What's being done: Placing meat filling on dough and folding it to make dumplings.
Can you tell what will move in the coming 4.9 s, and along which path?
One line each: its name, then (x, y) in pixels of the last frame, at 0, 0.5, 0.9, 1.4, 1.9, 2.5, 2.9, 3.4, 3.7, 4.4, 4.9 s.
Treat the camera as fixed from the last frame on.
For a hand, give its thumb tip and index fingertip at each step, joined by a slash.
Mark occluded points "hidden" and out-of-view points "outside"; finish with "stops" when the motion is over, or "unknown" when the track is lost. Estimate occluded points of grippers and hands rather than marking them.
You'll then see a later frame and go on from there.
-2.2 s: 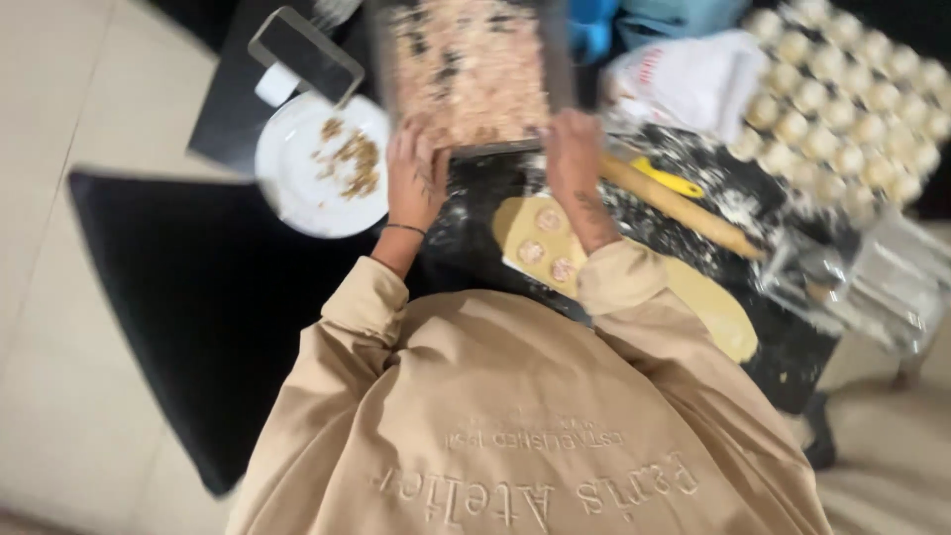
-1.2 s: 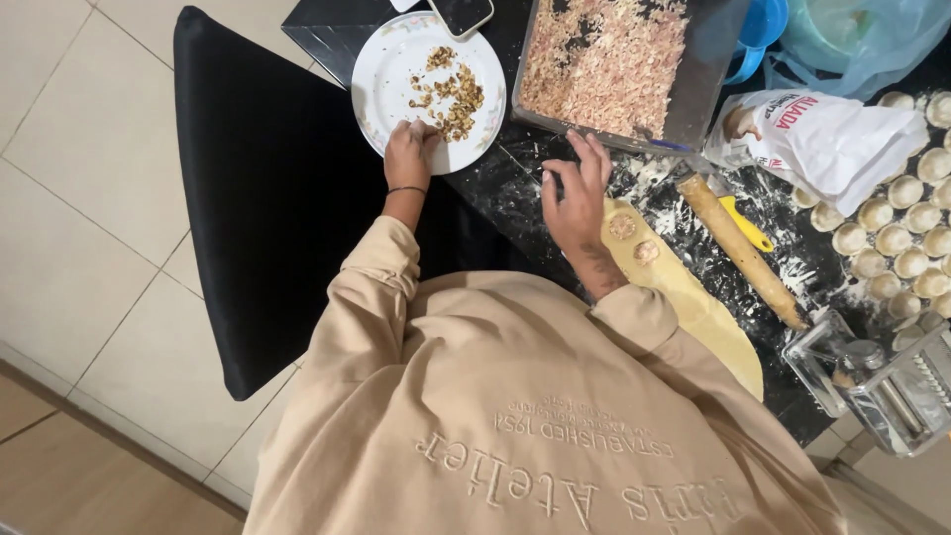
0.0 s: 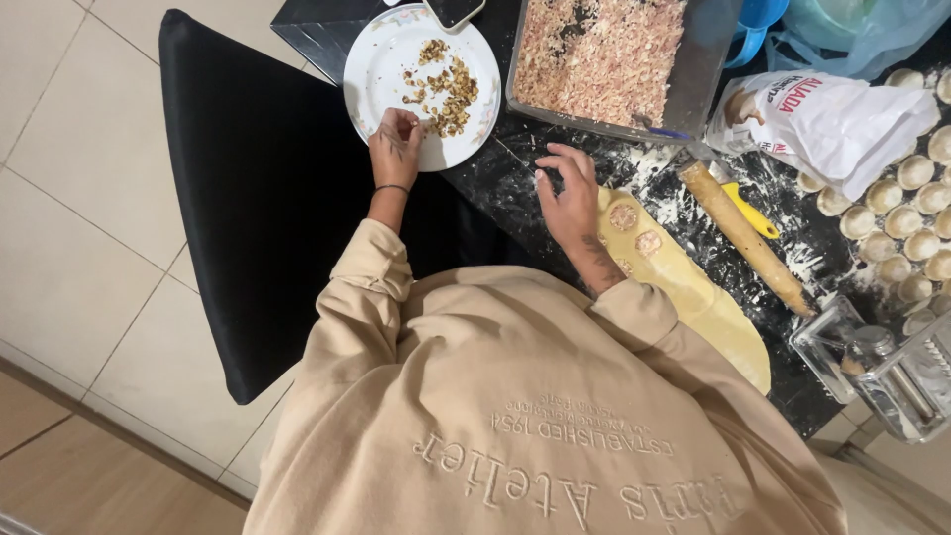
left hand: (421, 123)/(412, 122) (426, 126)/(420, 122) (423, 115)/(424, 106) (434, 117)/(434, 115) (441, 116)/(440, 114) (551, 160)/(553, 161) (642, 189)/(645, 194) (695, 215)/(692, 212) (696, 218)/(686, 204) (683, 244)/(678, 238) (685, 241)/(681, 232)
right hand: (539, 174)/(542, 163) (538, 177)/(542, 167) (541, 176)/(546, 165) (542, 177)/(547, 166) (548, 180)/(553, 169) (572, 171)/(575, 152) (660, 206)/(667, 195) (726, 258)/(730, 254) (725, 271)/(728, 265) (687, 260)/(690, 254) (683, 248)/(689, 244)

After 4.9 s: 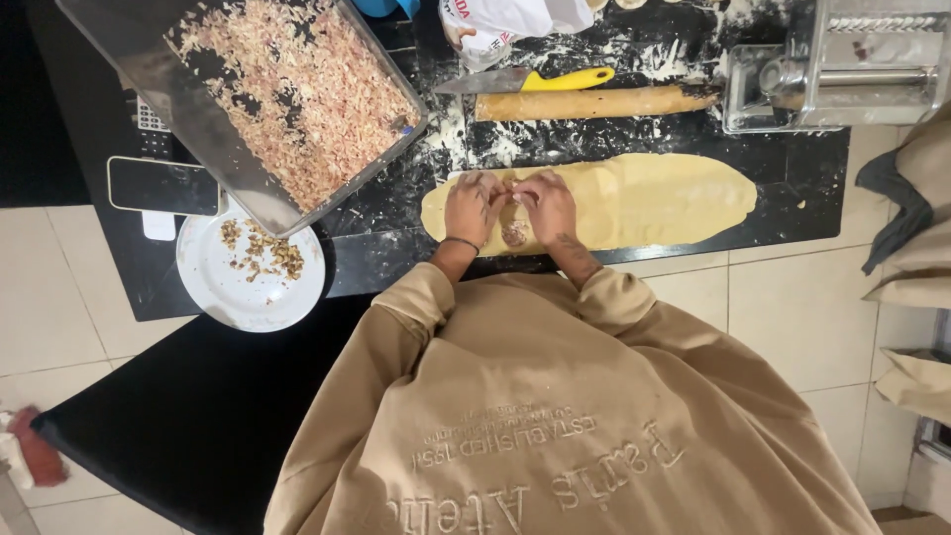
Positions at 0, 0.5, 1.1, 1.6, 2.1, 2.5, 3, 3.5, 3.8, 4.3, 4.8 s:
left hand: (508, 197)/(499, 194) (507, 197)/(503, 193) (506, 199)/(504, 192) (501, 203)/(503, 188) (504, 215)/(510, 180) (502, 211)/(503, 180) (496, 210)/(498, 178) (507, 206)/(505, 172) (501, 206)/(500, 185) (502, 212)/(502, 193) (498, 209)/(504, 179)
right hand: (519, 196)/(517, 190) (520, 190)/(522, 185) (539, 219)/(524, 199) (519, 214)/(514, 191) (519, 212)/(513, 186) (517, 205)/(512, 180) (517, 203)/(517, 173) (512, 205)/(513, 175) (523, 206)/(517, 181) stops

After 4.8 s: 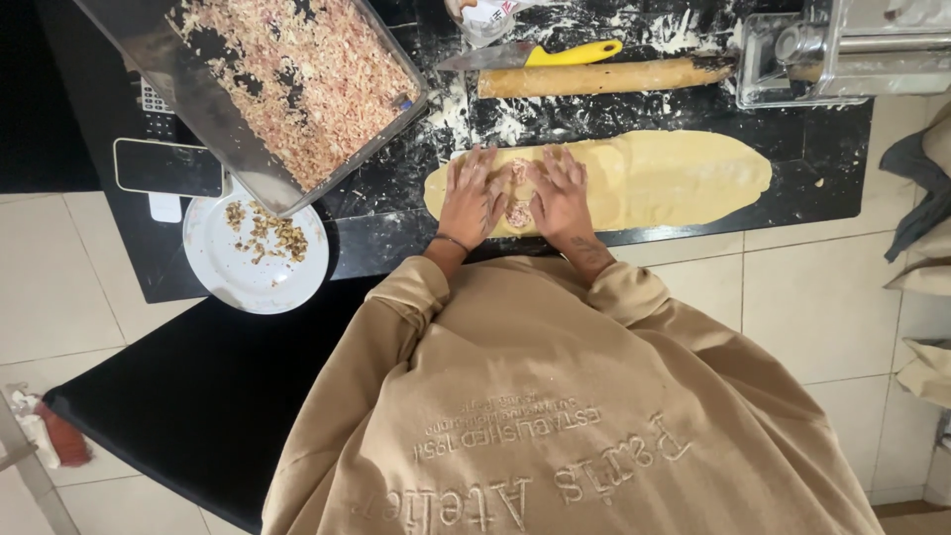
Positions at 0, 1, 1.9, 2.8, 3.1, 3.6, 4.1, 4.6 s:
right hand: (537, 195)/(529, 166) (538, 194)/(530, 179) (526, 198)/(522, 181) (520, 207)/(516, 180) (528, 198)/(522, 179) (527, 194)/(523, 165) (526, 203)/(523, 175) (525, 202)/(522, 179)

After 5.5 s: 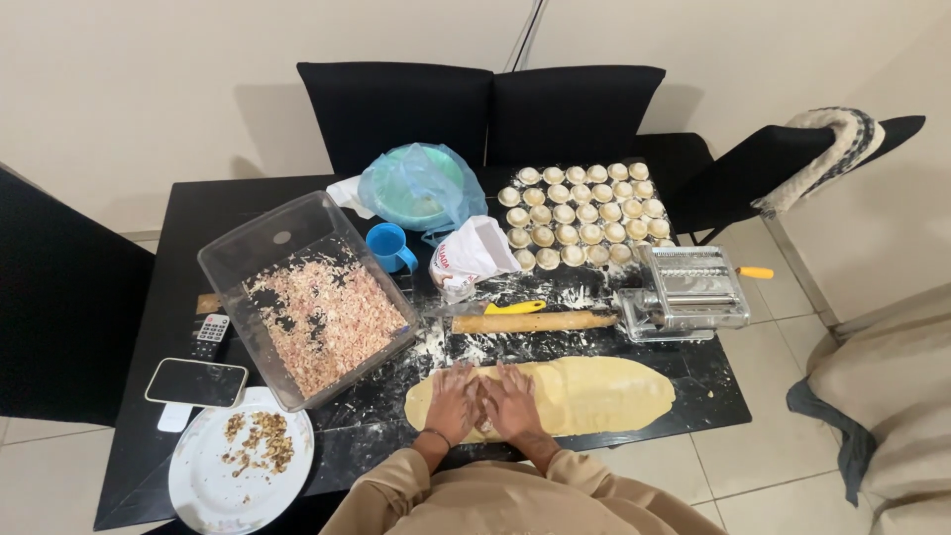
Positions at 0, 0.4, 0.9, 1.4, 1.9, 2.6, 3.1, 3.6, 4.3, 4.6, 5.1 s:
left hand: (475, 406)/(476, 376) (474, 403)/(475, 378) (473, 406)/(474, 377) (478, 407)/(475, 384) (480, 406)/(477, 386) (473, 397)/(481, 385) (472, 405)/(477, 383) (471, 402)/(475, 377) (482, 373)/(478, 371) stops

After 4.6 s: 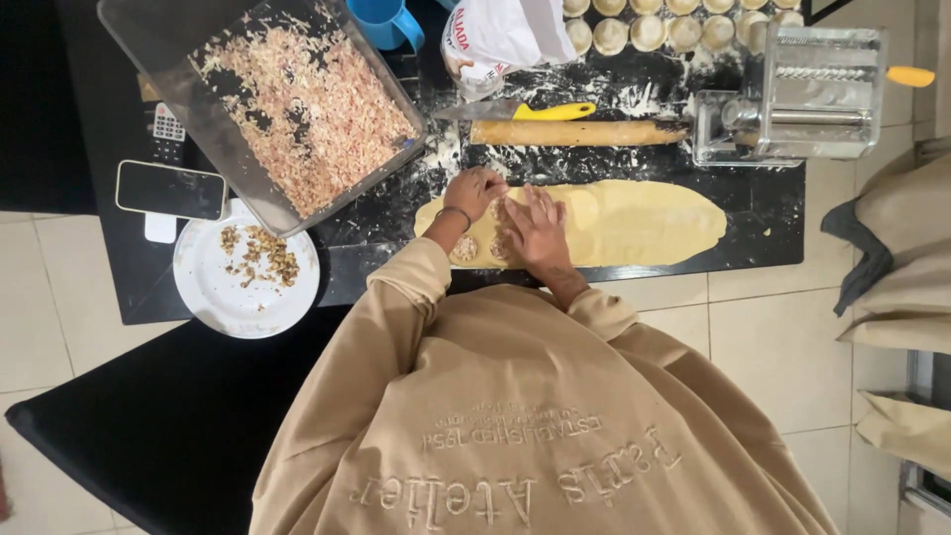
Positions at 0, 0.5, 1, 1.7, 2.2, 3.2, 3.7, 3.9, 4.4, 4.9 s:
left hand: (508, 188)/(500, 186) (508, 190)/(502, 189) (509, 189)/(501, 189) (508, 187)/(501, 186) (504, 200)/(496, 196) (504, 188)/(496, 184) (500, 187)/(496, 182) (498, 189)/(496, 185) (467, 199)/(464, 192) (473, 211)/(472, 203)
right hand: (509, 234)/(507, 200) (510, 228)/(509, 201) (509, 224)/(508, 204) (512, 227)/(511, 211) (505, 248)/(505, 222) (495, 248)/(494, 220) (500, 243)/(495, 219) stops

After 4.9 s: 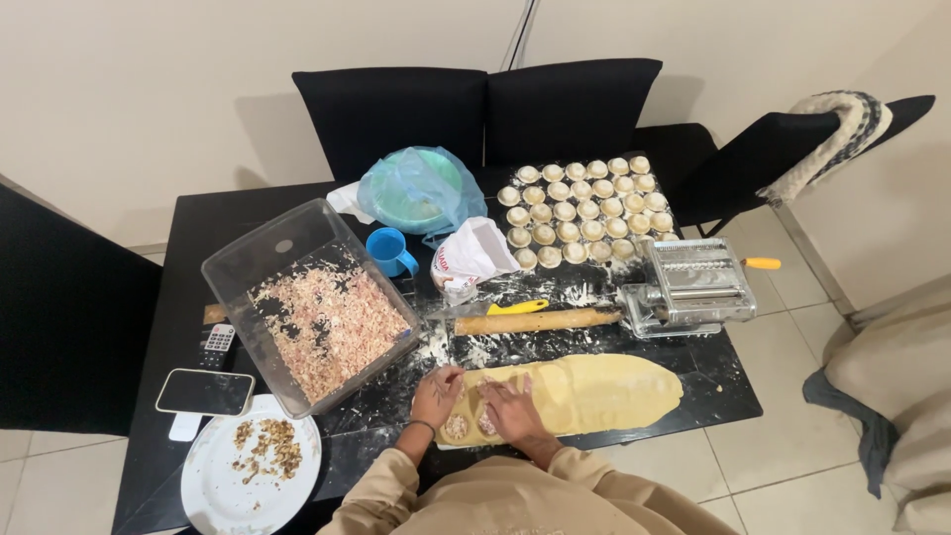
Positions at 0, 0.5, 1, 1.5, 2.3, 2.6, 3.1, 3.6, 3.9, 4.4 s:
left hand: (461, 377)/(461, 372) (474, 383)/(474, 377) (473, 382)/(472, 375) (473, 398)/(481, 377) (480, 406)/(479, 379) (480, 405)/(478, 381) stops

